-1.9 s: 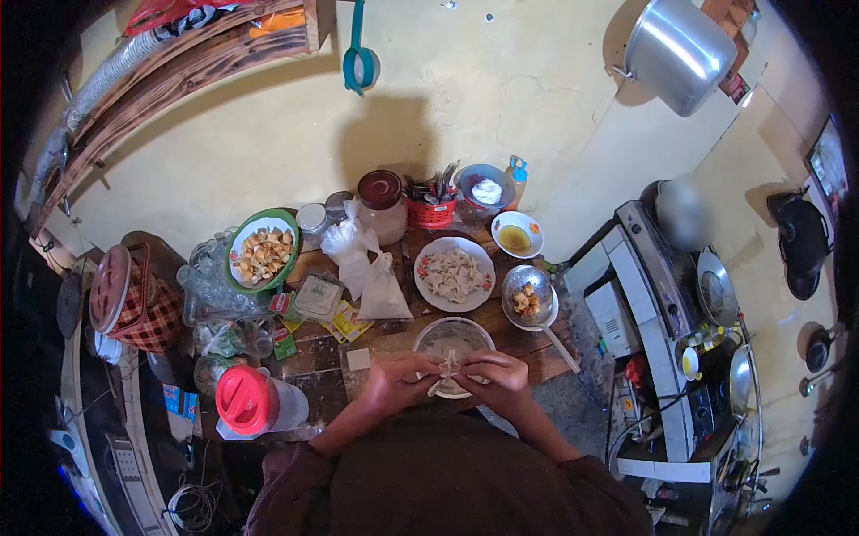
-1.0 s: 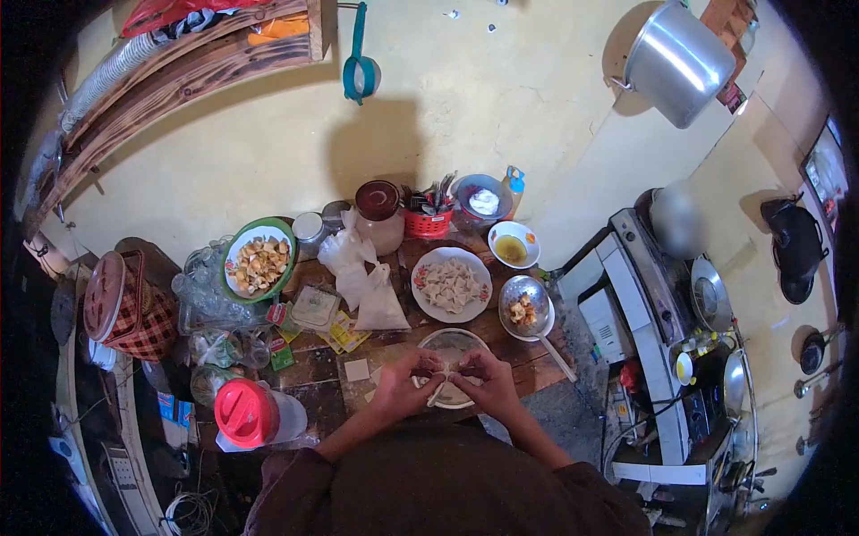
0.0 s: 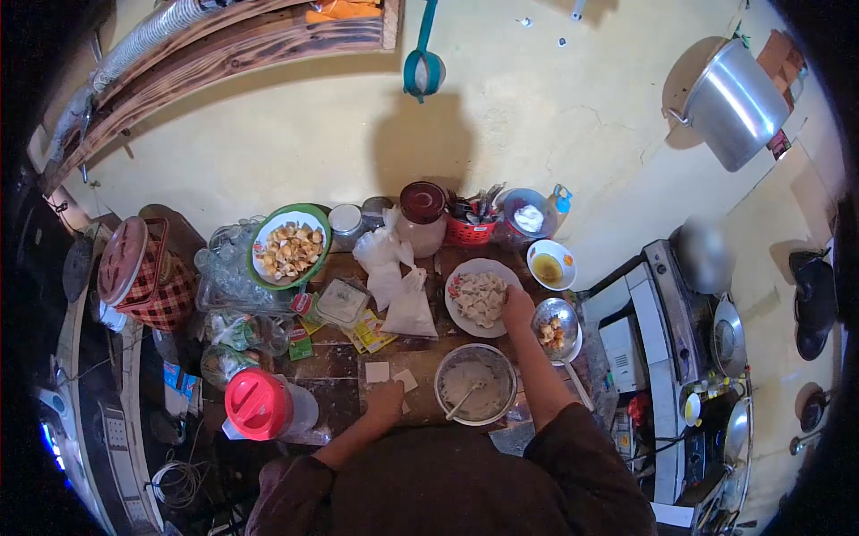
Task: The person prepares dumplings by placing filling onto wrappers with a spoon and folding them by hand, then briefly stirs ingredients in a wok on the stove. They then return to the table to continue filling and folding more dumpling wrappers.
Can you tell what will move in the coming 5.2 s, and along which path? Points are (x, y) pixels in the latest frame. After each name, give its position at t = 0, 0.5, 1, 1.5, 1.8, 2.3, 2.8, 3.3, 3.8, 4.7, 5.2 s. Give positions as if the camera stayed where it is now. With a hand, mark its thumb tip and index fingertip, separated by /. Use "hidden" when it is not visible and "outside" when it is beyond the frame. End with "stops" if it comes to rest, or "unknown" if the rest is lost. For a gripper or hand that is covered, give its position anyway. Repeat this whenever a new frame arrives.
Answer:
metal spoon: (462, 402) (462, 402) (478, 380) (483, 390) (458, 398) (494, 385) (476, 394) (495, 387) (492, 387) (468, 408) (458, 418)
dumpling wrapper: hidden hidden (402, 382) (428, 377) (434, 383) (428, 379) (429, 382) (442, 381) (461, 394) (446, 382) (460, 396)
left hand: (400, 410)/(396, 392) (394, 403)/(393, 394) (397, 390)/(396, 388) (422, 371)/(430, 371) (428, 378)/(437, 379) (423, 375)/(431, 378) (424, 377)/(430, 379) (430, 378)/(437, 374) (448, 391)/(459, 386) (432, 378)/(443, 371) (446, 384)/(460, 375)
right hand: (506, 299)/(508, 295) (484, 364)/(484, 352) (481, 390)/(476, 385) (492, 389)/(495, 381) (464, 400)/(465, 393) (497, 380)/(497, 383) (476, 386)/(477, 384) (527, 378)/(527, 377) (516, 382)/(513, 378) (472, 405)/(472, 394) (477, 412)/(477, 403)

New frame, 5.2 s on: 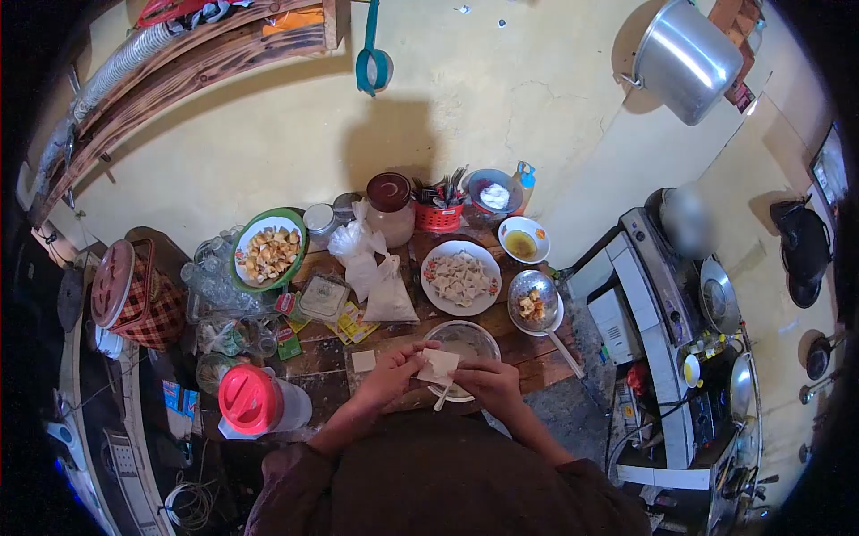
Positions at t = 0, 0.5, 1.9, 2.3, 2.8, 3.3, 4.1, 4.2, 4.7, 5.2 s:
metal spoon: (443, 397) (443, 397) (443, 397) (443, 397) (443, 397) (443, 397) (443, 390) (443, 389) (479, 357) (485, 354)
dumpling wrapper: (438, 366) (449, 363) (450, 368) (445, 364) (465, 311) (488, 265) hidden hidden hidden hidden
left hand: (423, 356)/(436, 346) (428, 377)/(430, 360) (442, 372)/(435, 360) (439, 366)/(432, 347) (408, 376)/(404, 353) (383, 394)/(378, 378) stops
right hand: (457, 380)/(455, 370) (467, 373)/(469, 365) (455, 375)/(466, 362) (450, 367)/(458, 353) (468, 317)/(474, 312) (491, 262)/(490, 263) (451, 389)/(442, 385) (454, 387)/(447, 384) (485, 362)/(482, 358) (499, 364)/(502, 362)

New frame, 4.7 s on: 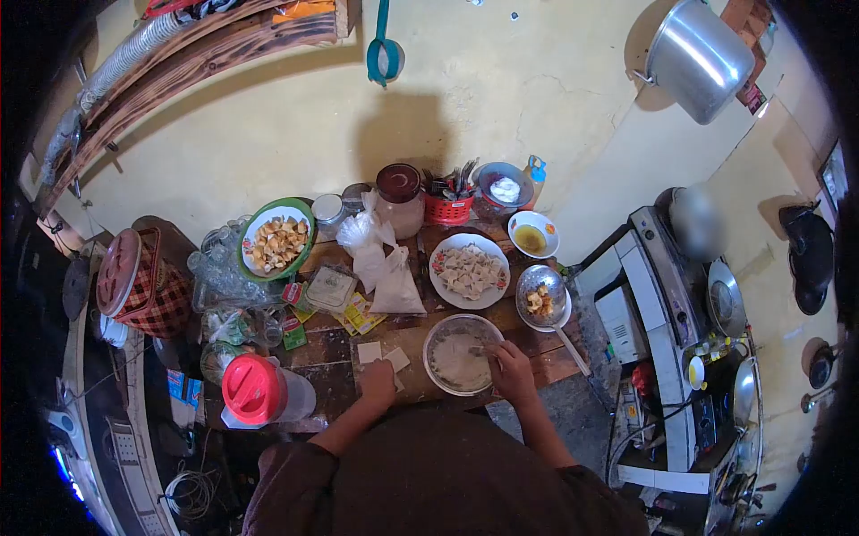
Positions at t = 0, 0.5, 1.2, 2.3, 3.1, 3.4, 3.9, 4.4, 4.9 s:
metal spoon: (486, 351) (492, 349) (478, 360) (476, 361) (486, 363) (490, 349) (490, 352) (488, 359) (508, 351)
dumpling wrapper: hidden hidden (404, 346) (417, 352) (419, 352) (410, 339) (455, 363) (458, 374) (451, 364)
left hand: (389, 382)/(386, 373) (388, 383)/(385, 372) (398, 348)/(400, 347) (412, 351)/(420, 348) (413, 347)/(421, 346) (400, 336)/(407, 334) (439, 358)/(453, 349) (442, 368)/(457, 360) (439, 364)/(452, 351)
right hand: (491, 356)/(489, 352) (506, 359)/(509, 357) (484, 359)/(485, 359) (483, 357)/(484, 359) (489, 358)/(491, 361) (523, 344)/(524, 340) (528, 340)/(521, 344) (515, 346)/(511, 348) (541, 340)/(536, 341)

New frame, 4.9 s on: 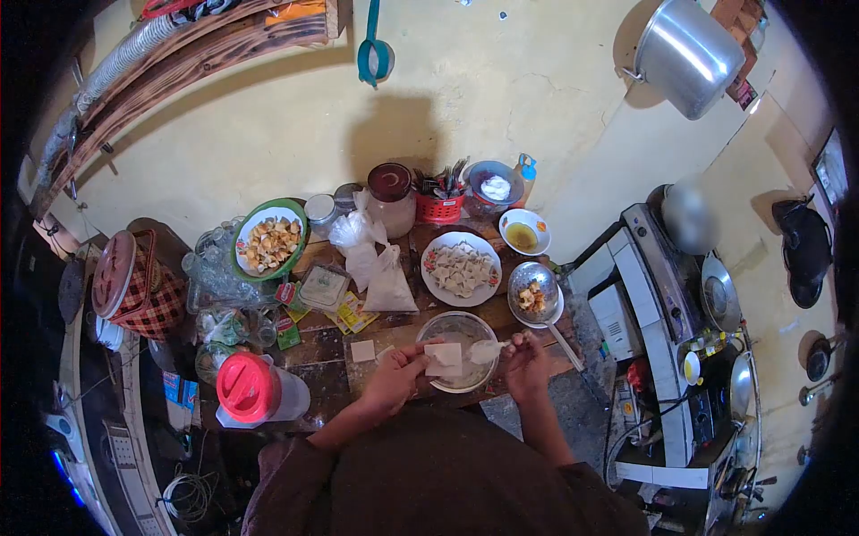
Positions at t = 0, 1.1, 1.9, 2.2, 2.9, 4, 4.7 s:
metal spoon: (499, 346) (466, 349) (430, 382) stops
dumpling wrapper: (443, 359) (422, 346) (437, 361) (447, 354) (447, 361) (448, 347) (432, 259)
left hand: (431, 359)/(443, 346) (407, 341)/(418, 328) (423, 352)/(434, 340) (421, 355)/(429, 336) (430, 372)/(435, 362) (442, 349)/(435, 336) (431, 259)/(429, 255)
right hand: (533, 334)/(527, 336) (468, 356)/(469, 350) (456, 372)/(456, 367) (464, 367)/(467, 361) (462, 373)/(465, 364) (454, 351)/(468, 339) (473, 359)/(484, 341)

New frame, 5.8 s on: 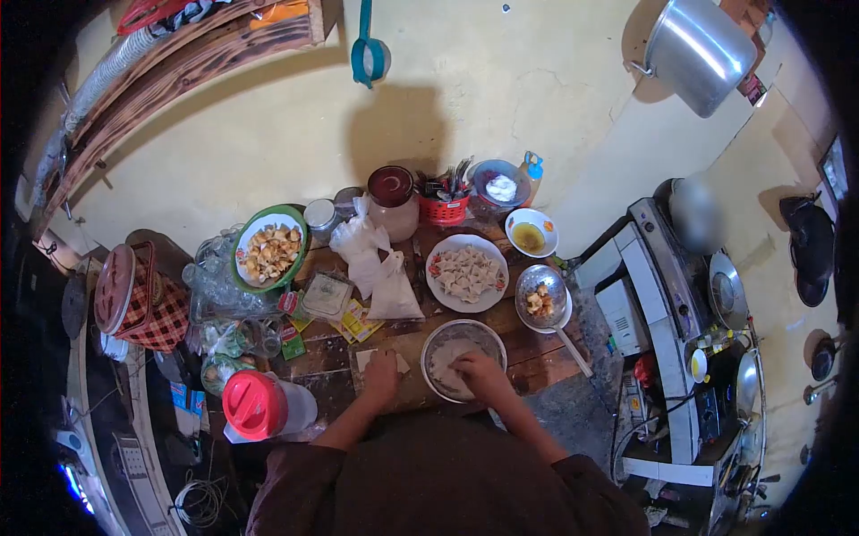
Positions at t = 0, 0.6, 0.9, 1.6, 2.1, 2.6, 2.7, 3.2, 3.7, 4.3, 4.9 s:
metal spoon: (452, 368) (485, 352) (473, 358) (457, 373) (450, 368) (472, 361) (456, 365) (482, 355) (481, 351) (477, 364) (487, 356)
dumpling wrapper: (365, 359) (365, 359) (412, 343) (425, 354) (422, 354) (412, 347) (418, 351) (409, 347) (442, 356) (446, 371) (429, 358)
left hand: (400, 376)/(391, 357) (396, 360)/(391, 354) (408, 343)/(410, 344) (419, 353)/(425, 352) (417, 352)/(423, 352) (408, 344)/(411, 349) (414, 348)/(417, 353) (404, 344)/(412, 344) (430, 356)/(438, 351) (432, 369)/(442, 361) (417, 357)/(427, 346)
right hand: (461, 374)/(453, 367) (495, 367)/(492, 362) (486, 370)/(485, 364) (463, 371)/(468, 372) (458, 366)/(463, 369) (479, 359)/(483, 363) (468, 364)/(474, 367) (484, 356)/(491, 354) (513, 351)/(513, 353) (500, 362)/(496, 358) (514, 356)/(515, 355)

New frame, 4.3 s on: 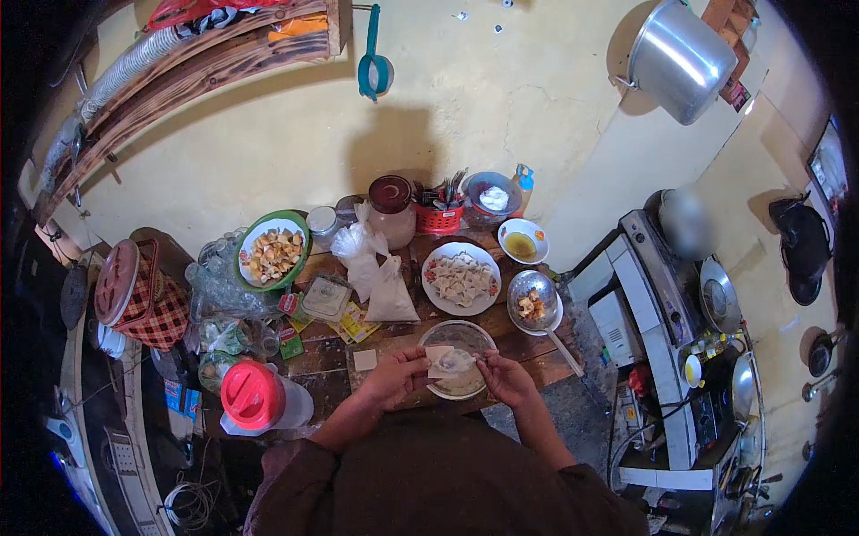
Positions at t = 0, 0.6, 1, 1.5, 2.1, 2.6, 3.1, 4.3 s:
metal spoon: (470, 359) (480, 352) (456, 362) (435, 388) stops
dumpling wrapper: (440, 362) (424, 350) (421, 348) (433, 363) (452, 359) (455, 369) (456, 360) (450, 365)
left hand: (427, 359)/(437, 352) (413, 348)/(423, 339) (409, 342)/(418, 335) (423, 353)/(427, 339) (431, 371)/(435, 358) (439, 380)/(442, 369) (438, 370)/(440, 361) (442, 372)/(438, 355)
right hand: (492, 358)/(488, 354) (506, 352)/(507, 351) (459, 368)/(461, 361) (454, 374)/(452, 363) (467, 371)/(468, 361) (466, 381)/(469, 370) (471, 373)/(474, 363) (459, 372)/(479, 362)

